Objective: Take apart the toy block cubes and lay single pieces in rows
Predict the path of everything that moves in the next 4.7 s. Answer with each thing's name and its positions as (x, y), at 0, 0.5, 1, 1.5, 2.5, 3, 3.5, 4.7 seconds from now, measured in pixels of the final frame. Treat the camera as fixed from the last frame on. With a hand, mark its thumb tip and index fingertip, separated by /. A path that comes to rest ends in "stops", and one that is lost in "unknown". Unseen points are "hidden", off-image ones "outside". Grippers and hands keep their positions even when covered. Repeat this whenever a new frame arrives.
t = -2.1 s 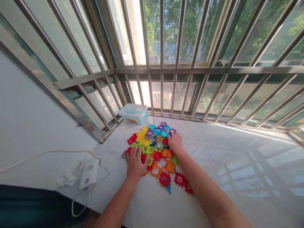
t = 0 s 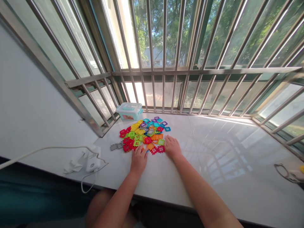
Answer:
red square window piece: (161, 149) (162, 151) (173, 153) (176, 151) (180, 143) (181, 136) stops
left hand: (146, 153)/(148, 149) (152, 157)/(154, 153) (164, 159)/(168, 155) (171, 143)/(171, 137) (169, 155)/(167, 156) (169, 155)/(168, 157) (169, 154)/(167, 156) (169, 146)/(167, 149)
right hand: (165, 143)/(165, 136) (162, 155)/(161, 153) (185, 157)/(181, 153) (181, 157)/(177, 155) (181, 152)/(179, 144) (179, 144)/(180, 137) (177, 144)/(176, 137) (168, 138)/(164, 133)

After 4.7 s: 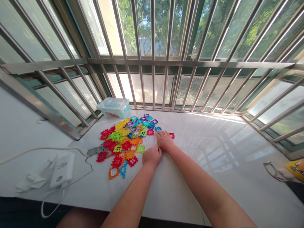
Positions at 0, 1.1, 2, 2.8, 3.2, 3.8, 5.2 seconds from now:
blue square window piece: (158, 129) (181, 140) (183, 136) (180, 135) stops
right hand: (158, 139)/(154, 133) (181, 142)/(182, 141) (169, 144)/(169, 138) (172, 144)/(171, 137) (171, 145)/(170, 138) (176, 142)/(176, 136) unknown

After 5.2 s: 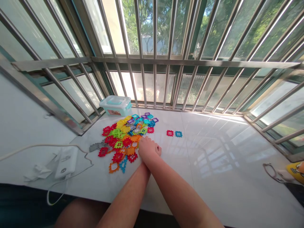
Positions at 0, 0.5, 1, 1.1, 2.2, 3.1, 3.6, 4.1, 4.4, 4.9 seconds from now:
lime green square piece: hidden (171, 136) (167, 145) (167, 145) hidden hidden hidden (175, 144) (176, 144) (189, 134)
orange square frame piece: hidden (165, 140) (161, 146) (161, 145) (162, 145) (163, 143) (162, 145) (160, 143) (156, 140) (156, 141)
left hand: (157, 147)/(154, 149) (158, 146)/(157, 149) (162, 148)/(161, 145) (162, 148)/(161, 145) (158, 148)/(160, 144) (160, 146)/(159, 145) (163, 150)/(159, 149) (160, 146)/(160, 146) (159, 145)/(157, 144) (159, 147)/(158, 151)

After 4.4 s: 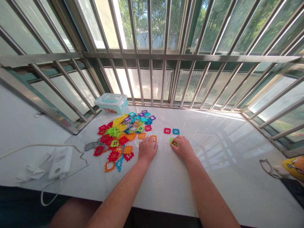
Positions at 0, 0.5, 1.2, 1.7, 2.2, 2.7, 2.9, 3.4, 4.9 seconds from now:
lime green square piece: (173, 142) (187, 131) stops
orange square frame piece: (153, 138) (153, 138) (153, 138) (156, 136) (157, 130) stops
solid orange square piece: (142, 136) (142, 136) (142, 136) (142, 136) (142, 136) (142, 136) (142, 136) (142, 136) (196, 134)
left hand: (156, 143)/(154, 142) (156, 145)/(155, 149) stops
right hand: (173, 144)/(174, 144) (188, 138)/(185, 133) (180, 138)/(178, 133) (160, 146)/(155, 141) (160, 138)/(155, 131) (158, 138)/(153, 133) (158, 139)/(152, 136) (144, 138)/(145, 134) (200, 137)/(197, 135)

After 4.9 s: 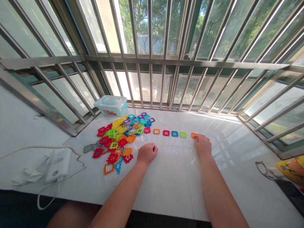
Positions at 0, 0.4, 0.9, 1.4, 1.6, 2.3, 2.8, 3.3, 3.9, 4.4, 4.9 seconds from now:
blue triangle piece: (118, 167) (118, 167) (118, 167) (118, 167) (118, 167) (142, 176) (137, 155) (136, 153) (136, 149) stops
red square patterned piece: (147, 130) (148, 130) (140, 130) stops
left hand: (154, 147)/(154, 150) (153, 142)/(154, 134) (148, 139)/(148, 134) (133, 181)/(133, 186) (113, 180)/(114, 176) (141, 190)/(145, 185) (141, 163)/(141, 156) (146, 136)/(144, 133) (145, 132)/(139, 128) (139, 129)/(135, 125) (137, 131)/(131, 127)
right hand: (198, 140)/(196, 138) (197, 139)/(195, 136) (194, 139)/(191, 137) (193, 138)/(193, 141) (194, 139)/(193, 142) (194, 143)/(194, 148) stops

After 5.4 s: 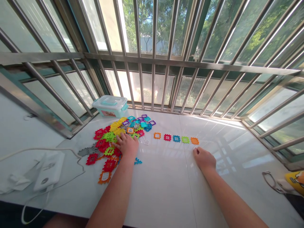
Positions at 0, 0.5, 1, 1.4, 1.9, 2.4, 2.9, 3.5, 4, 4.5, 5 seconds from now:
left hand: (134, 136)/(126, 133) (162, 151)/(162, 148) (162, 153)/(160, 151) (162, 153)/(160, 150) (155, 145)/(155, 143) (120, 138)/(116, 139) (121, 137)/(116, 138) (111, 137)/(98, 142) (108, 139)/(98, 144) (106, 139)/(98, 143) (105, 137)/(99, 144)

